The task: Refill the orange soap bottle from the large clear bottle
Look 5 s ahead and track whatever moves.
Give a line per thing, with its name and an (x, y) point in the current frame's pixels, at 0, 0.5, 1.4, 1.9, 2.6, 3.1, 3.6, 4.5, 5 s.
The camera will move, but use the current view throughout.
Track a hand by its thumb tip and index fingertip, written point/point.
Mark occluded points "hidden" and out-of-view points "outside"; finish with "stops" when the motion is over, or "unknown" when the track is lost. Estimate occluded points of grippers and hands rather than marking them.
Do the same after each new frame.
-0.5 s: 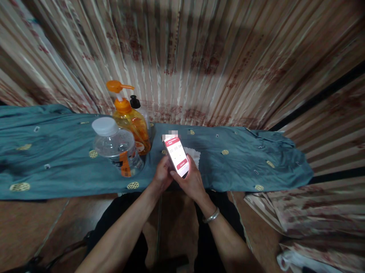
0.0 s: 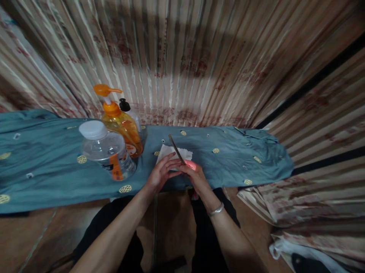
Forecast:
smartphone: (177, 151) (239, 145) (261, 147) (261, 154) stops
large clear plastic bottle: (111, 155) (111, 155) (111, 155) (111, 155) (111, 155) (111, 155) (121, 157) stops
white bottle cap: (93, 130) (93, 130) (93, 130) (93, 130) (93, 130) (93, 130) (93, 130) (101, 132) (98, 133)
left hand: (168, 155)/(174, 154) (165, 160)/(171, 160) (174, 170)/(175, 168) (175, 180)/(173, 177) (155, 187)/(155, 181) (139, 197)/(135, 180) (134, 160)/(94, 140) unknown
right hand: (176, 164)/(177, 164) (234, 150)/(237, 154) (253, 154)/(269, 155) (239, 163)/(243, 161) (182, 185)/(173, 184) (179, 181)/(175, 184) (101, 145)/(106, 131) (73, 135)/(110, 134) (89, 143)/(106, 132)

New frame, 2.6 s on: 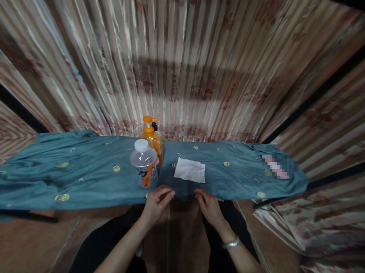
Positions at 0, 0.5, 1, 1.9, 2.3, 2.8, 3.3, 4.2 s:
left hand: (176, 194)/(175, 189) (165, 200)/(165, 184) (159, 169)/(129, 153) unknown
right hand: (198, 194)/(190, 194) (197, 190)/(192, 193) (146, 155)/(148, 146) (129, 148)/(147, 148) (138, 154)/(145, 147) (143, 152)/(140, 146) (140, 150)/(140, 144) (135, 149)/(139, 141)

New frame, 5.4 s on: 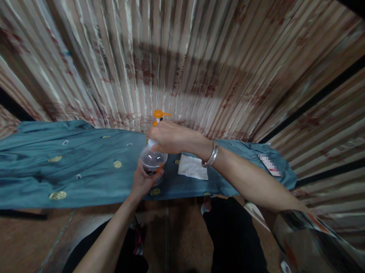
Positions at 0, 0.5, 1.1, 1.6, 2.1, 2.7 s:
white bottle cap: (153, 143) (195, 167) (243, 173) (245, 176) stops
orange soap bottle: (158, 137) (158, 137) (158, 137) (158, 137) (156, 137) (180, 149)
orange pump dispenser top: (158, 117) (158, 117) (158, 117) (158, 117) (158, 120) (192, 119)
left hand: (162, 169)/(149, 160) (161, 168)/(147, 158) (160, 170)/(139, 152) (161, 171)/(141, 155) unknown
right hand: (155, 144)/(148, 145) (186, 171)/(187, 164) (234, 168)/(238, 171) (213, 167)/(212, 161) (147, 131)/(152, 125) (174, 127)/(182, 128)

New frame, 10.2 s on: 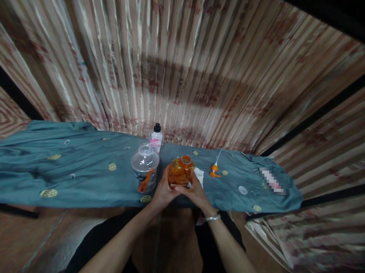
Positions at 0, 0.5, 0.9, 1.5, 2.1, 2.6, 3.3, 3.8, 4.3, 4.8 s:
large clear plastic bottle: (146, 168) (146, 168) (145, 170) (147, 166) (153, 167) (158, 170) (167, 163) (161, 169) (159, 165) (154, 164)
orange soap bottle: (180, 172) (185, 170) (196, 164) (193, 162) (194, 165) (196, 164) (196, 164) (196, 164) (193, 164) (190, 157)
left hand: (185, 187)/(172, 164) (153, 211)/(147, 197) (151, 187)/(129, 168) (150, 178)/(143, 172) (154, 178)/(150, 173) (165, 193)/(153, 178) (143, 170)/(158, 171) (143, 173)/(152, 174) (139, 173)/(145, 170) (133, 173)/(137, 171)
right hand: (170, 189)/(178, 167) (173, 185)/(183, 172) (185, 175)/(196, 168) (184, 178)/(193, 167) (182, 178)/(191, 167) (182, 186)/(190, 171) (149, 169)/(166, 153) (175, 177)/(208, 146) (180, 171)/(189, 160) (181, 166)/(188, 158)

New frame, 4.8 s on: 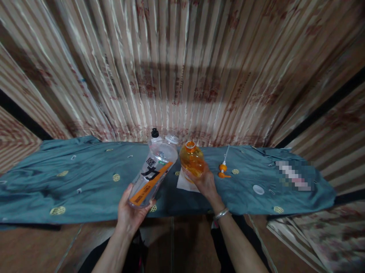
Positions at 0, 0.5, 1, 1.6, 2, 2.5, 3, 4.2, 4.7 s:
large clear plastic bottle: (154, 172) (153, 176) (152, 176) (149, 180) (148, 182) (149, 179) (147, 181) (143, 182) (145, 180)
left hand: (135, 183)/(140, 180) (133, 185)/(134, 185) (133, 186)/(131, 185) (127, 190)/(126, 181) (124, 192)/(125, 183) (126, 190)/(127, 181) (134, 196)/(126, 178) (127, 195)/(117, 178) (130, 192)/(118, 177)

